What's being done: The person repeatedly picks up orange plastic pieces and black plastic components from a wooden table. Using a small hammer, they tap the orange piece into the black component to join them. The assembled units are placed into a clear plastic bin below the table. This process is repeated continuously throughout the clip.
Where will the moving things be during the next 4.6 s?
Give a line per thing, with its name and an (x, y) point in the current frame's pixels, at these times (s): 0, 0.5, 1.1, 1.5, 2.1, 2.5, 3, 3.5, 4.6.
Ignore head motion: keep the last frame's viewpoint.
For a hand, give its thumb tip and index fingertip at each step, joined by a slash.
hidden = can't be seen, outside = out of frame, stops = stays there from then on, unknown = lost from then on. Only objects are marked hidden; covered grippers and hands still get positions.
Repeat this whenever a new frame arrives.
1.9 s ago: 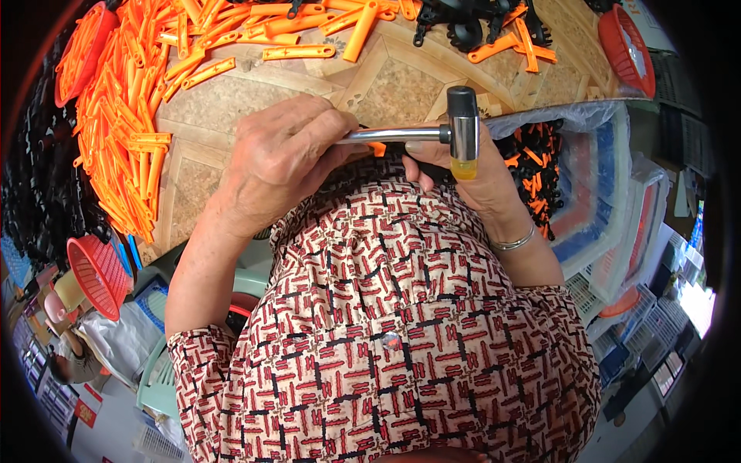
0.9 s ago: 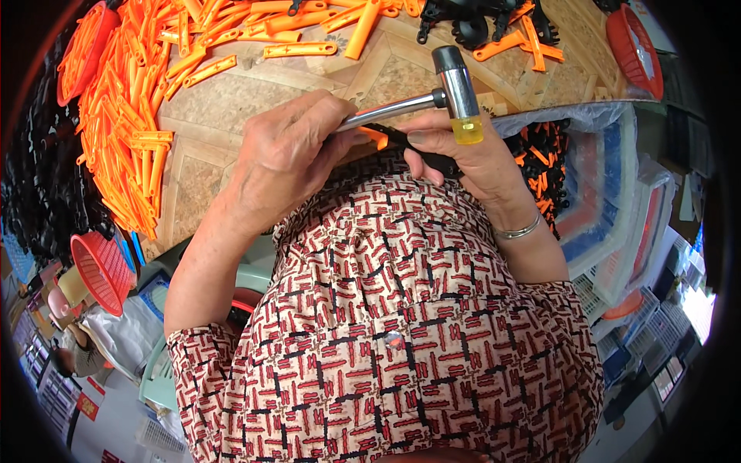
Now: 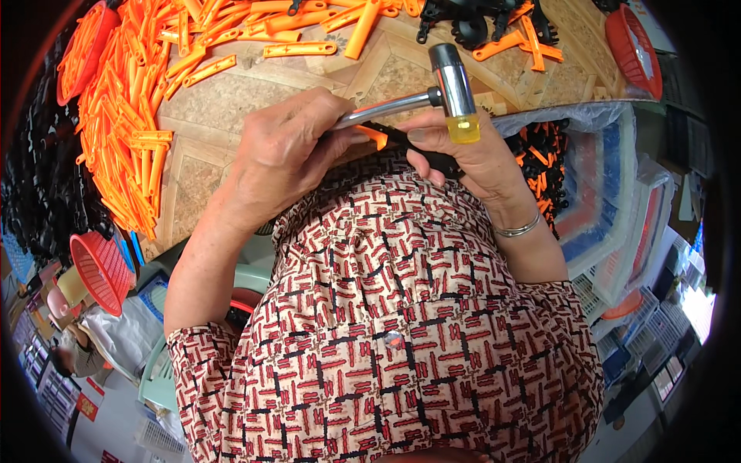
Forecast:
small hammer with yellow tip: (411, 101) (414, 104) (412, 89) (355, 15) (272, 15) (398, 94) (381, 60) (355, 63) (408, 145)
black plastic utensil: (421, 152) (421, 151) (427, 168) (425, 141) (451, 156) (448, 157) (448, 153) (435, 159) (422, 189)
orange handle half: (373, 135) (374, 135) (383, 141) (378, 122) (378, 122) (378, 122) (383, 107) (382, 135) (379, 170)
orange handle half: (300, 50) (300, 50) (300, 50) (317, 50) (264, 55) (240, 70) stops
left hand: (352, 141)/(351, 114) (352, 137)/(352, 113) (368, 141)/(361, 118) (318, 56)/(311, 39) (264, 48)/(248, 30) (355, 120)/(367, 91) (367, 114)/(363, 105) (372, 134)/(362, 123) (348, 165)/(351, 148)
right hand: (410, 131)/(395, 133) (410, 134)/(393, 131) (412, 149)/(395, 149) (429, 154)/(429, 137) (446, 129)/(427, 153) (449, 131)/(438, 162) (451, 122)/(446, 162) (436, 123)/(444, 174) (395, 160)/(399, 184)

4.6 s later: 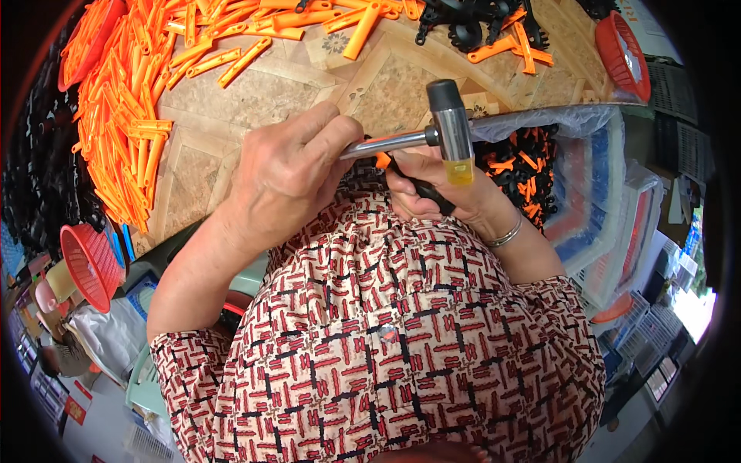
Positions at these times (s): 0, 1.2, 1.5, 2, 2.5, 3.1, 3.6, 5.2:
small hammer with yellow tip: (405, 140) (285, 25) (372, 42) (363, 49) (349, 95) (340, 93) (258, 63) (308, 61)
black plastic utensil: (417, 184) (420, 169) (420, 178) (419, 173) (425, 161) (419, 169) (431, 167) hidden
orange handle half: (380, 159) (380, 99) hidden hidden hidden hidden hidden hidden
orange handle half: (245, 63) (302, 76) (389, 96) (383, 100) (382, 103) (376, 105) (394, 96) hidden
left hand: (346, 158)/(351, 140) (298, 70)/(295, 53) (387, 93)/(379, 88) (378, 95)/(365, 82) (312, 139)/(325, 94) (282, 144)/(309, 94) (256, 118)/(237, 70) (284, 91)/(276, 81)
right hand: (391, 156)/(394, 180) (401, 137)/(391, 113) (398, 142)/(386, 117) (396, 127)/(387, 109) (398, 118)/(402, 114) (397, 124)/(406, 113) (411, 124)/(420, 121) outside

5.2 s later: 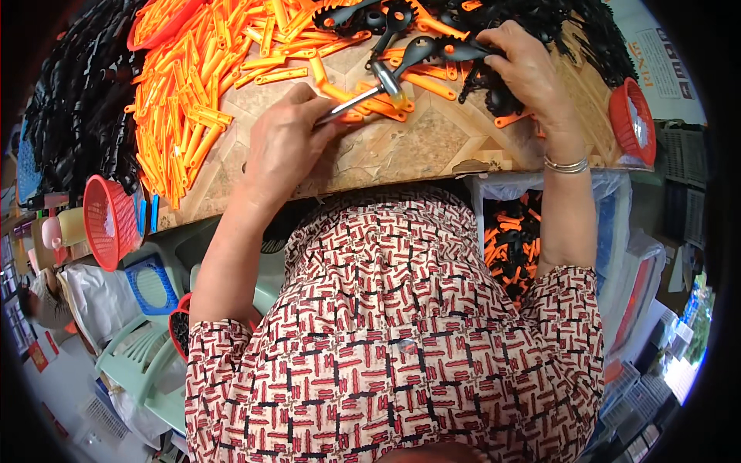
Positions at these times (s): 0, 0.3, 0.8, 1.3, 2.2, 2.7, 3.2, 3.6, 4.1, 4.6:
small hammer with yellow tip: (361, 98) (358, 90) (369, 83) (407, 91) (407, 94) (417, 152) (398, 144) (362, 101) (379, 91) (285, 32)
black plastic utensil: hidden hidden (443, 186) (445, 211) (450, 211) (459, 214) (454, 215) (453, 209) (529, 223) hidden
orange handle half: (394, 101) (394, 101) (418, 141) hidden hidden hidden hidden hidden hidden hidden
orange handle half: (344, 98) (336, 88) (392, 136) (416, 147) (418, 151) (425, 153) (421, 155) (419, 151) (500, 201) hidden
orange handle half: hidden hidden hidden (391, 116) (391, 116) (391, 116) (391, 116) (391, 116) (360, 113) (298, 81)
black plastic spoon: (415, 53) (415, 53) (415, 53) (415, 53) (415, 53) (415, 53) (415, 53) (415, 53) (415, 53) (444, 49)
left hand: (336, 119)/(330, 109) (337, 116)/(332, 98) (391, 124)/(381, 117) (418, 139)/(407, 130) (411, 138)/(396, 125) (370, 188)/(391, 142) (352, 193)/(377, 153) (342, 150)/(338, 113) (354, 121)/(347, 105) (298, 81)/(291, 80)
right hand: (491, 53)/(484, 35) (518, 45)/(514, 22) (444, 184)/(428, 186) (438, 187)/(424, 198) (431, 174)/(432, 203) (441, 179)/(446, 212) (436, 176)/(441, 208) (437, 173)/(440, 203) (527, 212)/(528, 219) (464, 63)/(474, 62)

